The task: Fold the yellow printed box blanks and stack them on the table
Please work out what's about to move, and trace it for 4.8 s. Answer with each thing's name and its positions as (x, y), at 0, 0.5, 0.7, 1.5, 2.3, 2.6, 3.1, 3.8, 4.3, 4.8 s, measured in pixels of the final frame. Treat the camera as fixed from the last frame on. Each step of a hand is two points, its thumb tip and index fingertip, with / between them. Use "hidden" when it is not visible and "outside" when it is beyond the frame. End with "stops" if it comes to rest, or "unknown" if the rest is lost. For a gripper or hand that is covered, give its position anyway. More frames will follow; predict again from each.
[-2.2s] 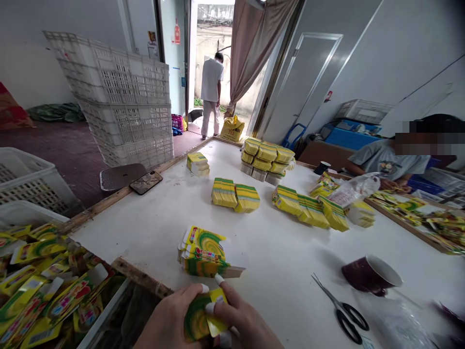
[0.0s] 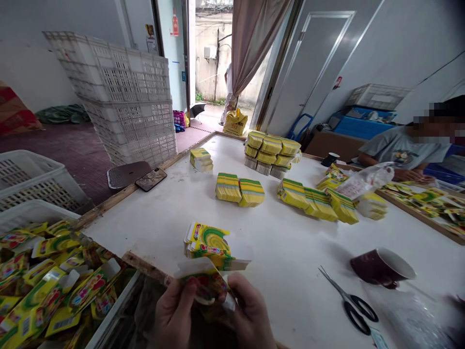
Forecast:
yellow printed box blank: (206, 282) (220, 300) (220, 291) (222, 291) (228, 297) (219, 306) (213, 306) (198, 288) hidden hidden
yellow printed box blank: (209, 238) (209, 238) (209, 238) (209, 238) (209, 238) (209, 238) (209, 238) (209, 238) (210, 238) (205, 250)
left hand: (196, 281)/(198, 274) (228, 336)/(229, 283) (228, 320)/(223, 269) (224, 311)/(213, 270) (225, 322)/(223, 279) (223, 306)/(215, 274) (214, 329)/(219, 295) (200, 302)/(191, 265) (151, 260)/(158, 252) (164, 282)/(180, 269)
right hand: (222, 291)/(218, 296) (224, 309)/(213, 308) (242, 289)/(254, 254) (235, 278)/(232, 260) (227, 297)/(215, 265) (223, 294)/(214, 271) (223, 317)/(214, 312) (217, 307)/(228, 260) (233, 257)/(221, 239) (217, 272)/(225, 249)

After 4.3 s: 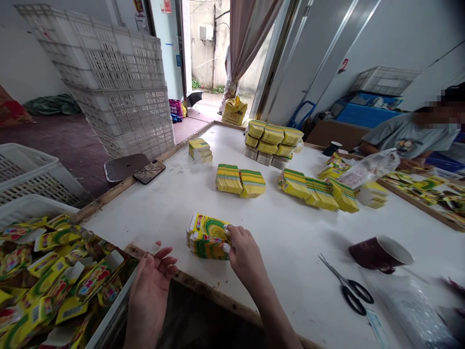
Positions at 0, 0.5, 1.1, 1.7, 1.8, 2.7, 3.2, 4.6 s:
yellow printed box blank: (213, 230) (208, 241) (206, 270) (222, 290) (226, 283) (230, 291) (216, 283) hidden
yellow printed box blank: hidden hidden (213, 226) (213, 226) (213, 226) (213, 226) (213, 226) (179, 271)
left hand: (154, 252)/(161, 244) (168, 274)/(183, 261) (183, 275)/(198, 259) (230, 322)/(229, 278) (228, 311)/(220, 267) (229, 305)/(225, 277) (217, 295)/(214, 267) unknown
right hand: (236, 247)/(224, 230) (220, 263)/(228, 240) (213, 288)/(212, 277) (231, 294)/(220, 286) (241, 282)/(250, 252) (225, 286)/(218, 260) (227, 293)/(215, 272) (201, 288)/(207, 253)

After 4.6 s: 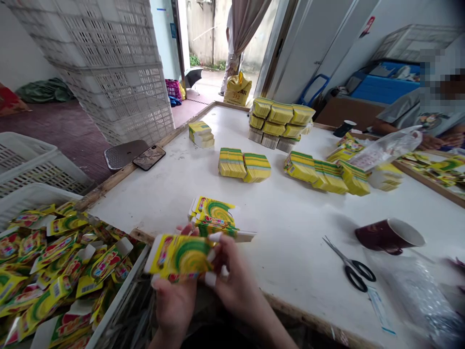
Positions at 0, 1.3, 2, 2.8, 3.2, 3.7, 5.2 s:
yellow printed box blank: (182, 256) (234, 277) (233, 282) (222, 275) (71, 263) hidden hidden
yellow printed box blank: (214, 211) (214, 211) (214, 211) (214, 211) (217, 212) (212, 217) (235, 279)
right hand: (205, 270)/(210, 238) (248, 267)/(248, 239) (235, 277)/(224, 253) (230, 292)/(224, 256) (238, 228)/(232, 211) (226, 238)/(226, 217) (246, 272)/(250, 241)

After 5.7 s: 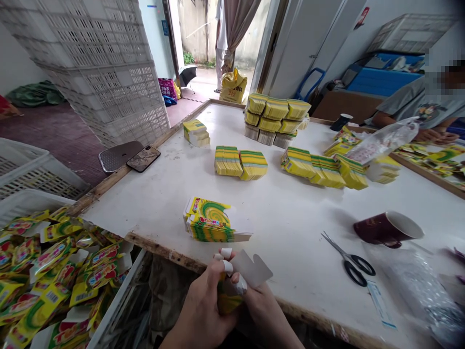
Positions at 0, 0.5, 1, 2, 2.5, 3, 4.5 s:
yellow printed box blank: (235, 284) (222, 275) (217, 274) hidden hidden hidden hidden
yellow printed box blank: (209, 210) (209, 210) (209, 210) (198, 241) (169, 264) (209, 262) (230, 285)
left hand: (230, 301)/(233, 269) (221, 284)/(212, 253) (221, 288)/(213, 252) unknown
right hand: (233, 272)/(222, 252) (234, 278)/(222, 255) (230, 289)/(217, 264) (218, 256)/(219, 228) unknown

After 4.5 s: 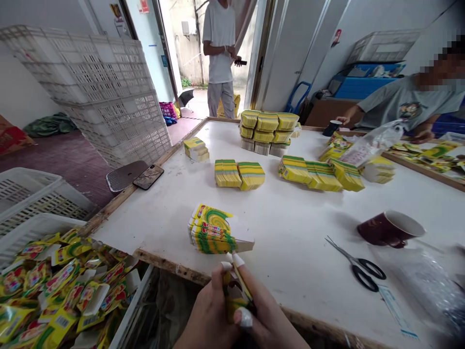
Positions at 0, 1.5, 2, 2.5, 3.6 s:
yellow printed box blank: (235, 294) (97, 168) (135, 231) (177, 299) (58, 300)
left hand: (243, 308)/(232, 269) (124, 183)/(92, 165) unknown

